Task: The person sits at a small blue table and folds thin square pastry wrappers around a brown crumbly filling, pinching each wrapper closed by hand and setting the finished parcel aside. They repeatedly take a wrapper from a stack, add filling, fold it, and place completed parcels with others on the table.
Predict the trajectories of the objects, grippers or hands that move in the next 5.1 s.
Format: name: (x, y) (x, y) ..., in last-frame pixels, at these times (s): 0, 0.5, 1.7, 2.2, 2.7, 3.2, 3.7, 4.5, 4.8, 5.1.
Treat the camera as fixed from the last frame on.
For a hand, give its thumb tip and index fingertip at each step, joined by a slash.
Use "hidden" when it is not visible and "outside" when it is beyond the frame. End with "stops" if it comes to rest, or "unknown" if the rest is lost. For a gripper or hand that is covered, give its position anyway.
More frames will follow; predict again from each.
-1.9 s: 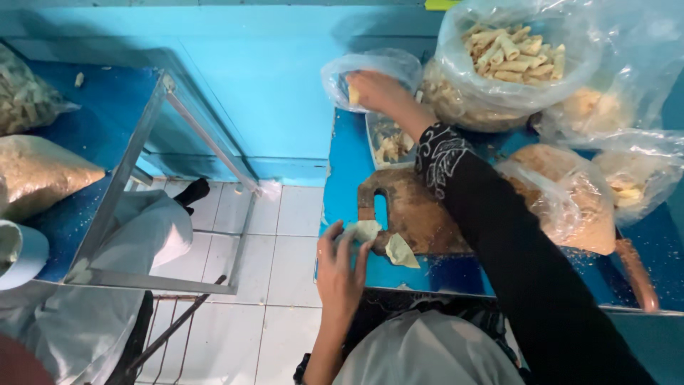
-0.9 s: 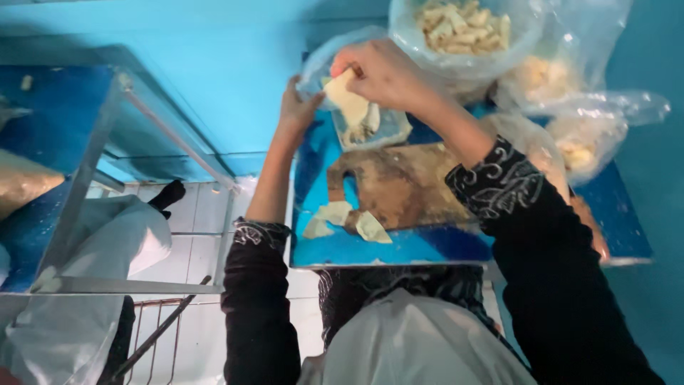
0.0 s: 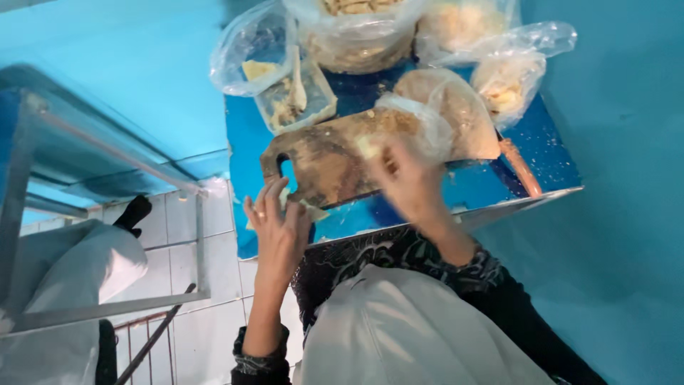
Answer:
pale pastry wrapper: hidden hidden hidden hidden (370, 169) (330, 155) (328, 149) stops
pale pastry wrapper: (370, 148) (384, 170) (351, 181) (356, 182) (325, 193) (319, 200) (341, 200) (335, 195) (342, 197) (343, 196)
left hand: (306, 214)/(299, 210) (289, 219)/(289, 209) (351, 200)/(350, 184) (354, 196)/(353, 188) (297, 202)/(301, 201) (301, 214)/(299, 213) (325, 206)/(327, 205) (337, 210)/(329, 207) (337, 209)/(337, 205) (342, 210)/(345, 208)
right hand: (372, 165)/(377, 151) (389, 168)/(398, 151) (366, 192)/(361, 184) (365, 202)/(364, 196) (400, 153)/(392, 151) (352, 180)/(351, 154) (378, 181)/(366, 177) (342, 204)/(344, 194) (356, 207)/(353, 202) (358, 213)/(359, 199)

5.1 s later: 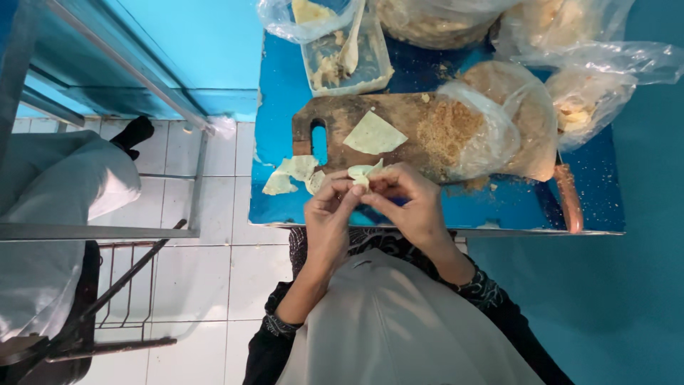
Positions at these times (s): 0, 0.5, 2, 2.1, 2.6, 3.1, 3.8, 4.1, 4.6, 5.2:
pale pastry wrapper: hidden hidden (372, 197) (377, 197) (378, 175) (371, 164) (372, 154) stops
pale pastry wrapper: (362, 174) (364, 181) (348, 180) (345, 182) (310, 185) (332, 184) (378, 187) (380, 184) (376, 172) (368, 173)
left hand: (358, 189)/(361, 187) (366, 193)/(362, 188) (349, 199)/(340, 195) (342, 199)/(334, 196) (300, 197)/(292, 190) (331, 192)/(324, 197) (364, 191)/(345, 169) (364, 185)/(348, 159) (360, 183)/(362, 167) (370, 185)/(374, 166)
right hand: (373, 195)/(377, 181) (382, 189)/(380, 181) (384, 194)/(387, 158) (392, 190)/(397, 156) (376, 162)/(372, 138) (380, 152)/(388, 118) (393, 188)/(394, 159) (393, 182)/(396, 155) (388, 172)/(390, 144) (349, 82)/(332, 79)

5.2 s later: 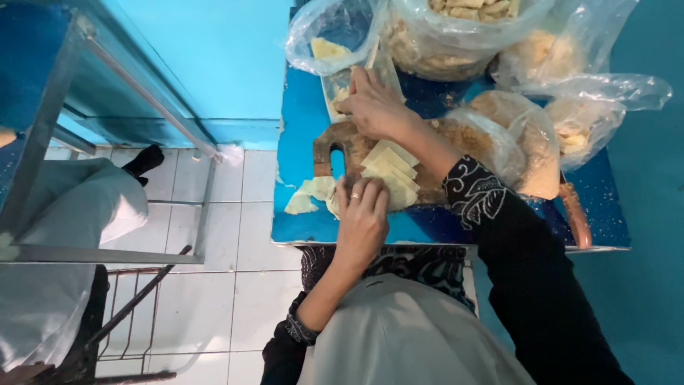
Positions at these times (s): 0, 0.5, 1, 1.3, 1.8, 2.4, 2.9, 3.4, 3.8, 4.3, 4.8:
left hand: (380, 207)/(383, 188) (379, 208)/(383, 185) (380, 213)/(383, 193) (377, 209)/(382, 191) (376, 207)/(379, 191) (348, 214)/(348, 197) (362, 214)/(351, 201) (361, 212)/(355, 207) (367, 213)/(363, 209) (373, 210)/(374, 204) (374, 222)/(372, 208)
right hand: (356, 111)/(340, 109) (360, 123)/(353, 105) (418, 183)/(380, 169) (414, 166)/(383, 133) (454, 174)/(423, 143) (455, 186)/(449, 156) (450, 182)/(452, 168) (386, 211)/(381, 190) (409, 210)/(417, 199) (401, 211)/(400, 202) (396, 225)/(395, 205)

